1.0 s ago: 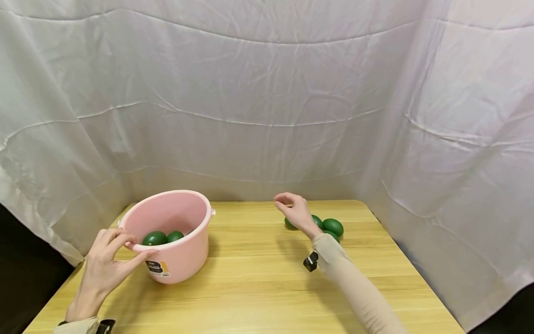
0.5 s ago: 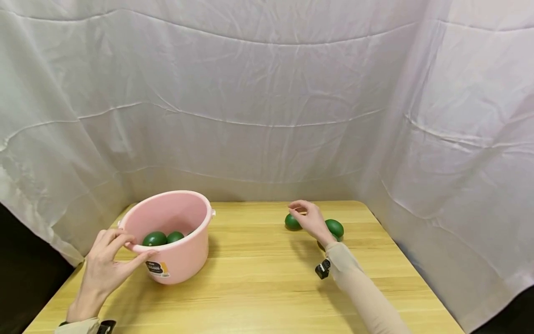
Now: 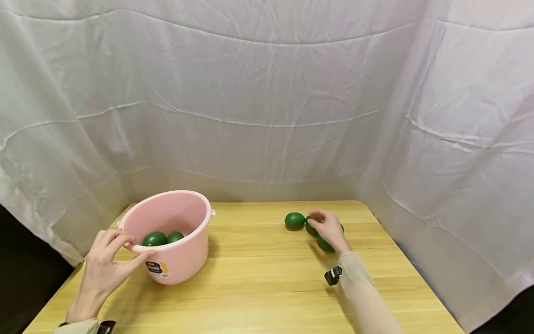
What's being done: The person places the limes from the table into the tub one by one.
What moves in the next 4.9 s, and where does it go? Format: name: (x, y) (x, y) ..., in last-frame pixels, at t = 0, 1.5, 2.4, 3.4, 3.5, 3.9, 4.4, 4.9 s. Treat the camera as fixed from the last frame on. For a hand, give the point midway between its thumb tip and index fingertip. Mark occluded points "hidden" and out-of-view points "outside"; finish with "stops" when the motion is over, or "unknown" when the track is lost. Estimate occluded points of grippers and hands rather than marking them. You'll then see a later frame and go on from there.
green lime: (326, 243) (323, 240) (314, 224) (296, 219) (292, 218) (274, 213) (256, 208) (246, 206)
right hand: (310, 217) (319, 236) (310, 224) (291, 219) (286, 218) (266, 214) (249, 208) (239, 207)

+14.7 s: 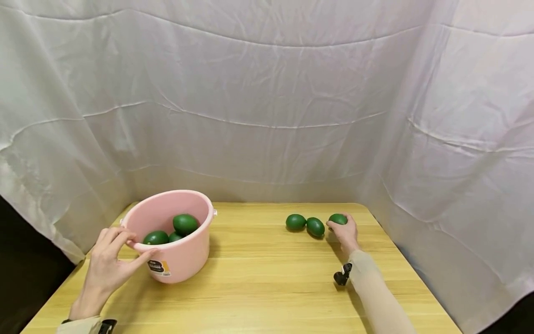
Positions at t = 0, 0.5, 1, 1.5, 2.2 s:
green lime: (338, 221) (327, 216) (309, 212) (298, 207) (270, 198)
right hand: (334, 217) (323, 214) (304, 209) (291, 204) (263, 197)

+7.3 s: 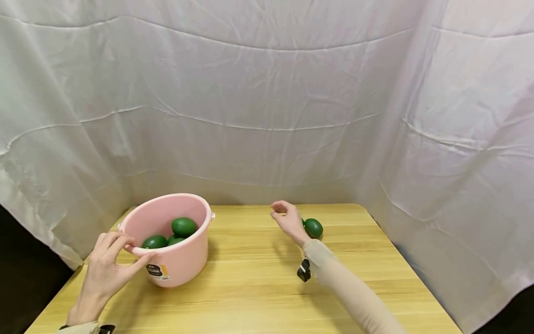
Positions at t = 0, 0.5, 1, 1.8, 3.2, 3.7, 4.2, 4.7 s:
green lime: (313, 228) (313, 228) (313, 228) (316, 222) (298, 207) (270, 202) (250, 197) (232, 194)
right hand: (273, 209) (301, 213) (314, 218) (316, 220) (292, 205) (264, 200) (243, 197) (224, 194)

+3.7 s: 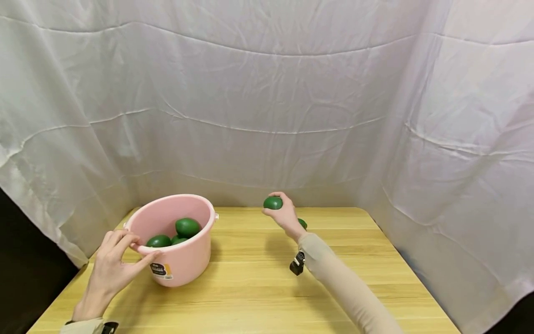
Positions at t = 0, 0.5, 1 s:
green lime: (273, 203) (254, 199) (236, 195)
right hand: (267, 202) (247, 198) (228, 195)

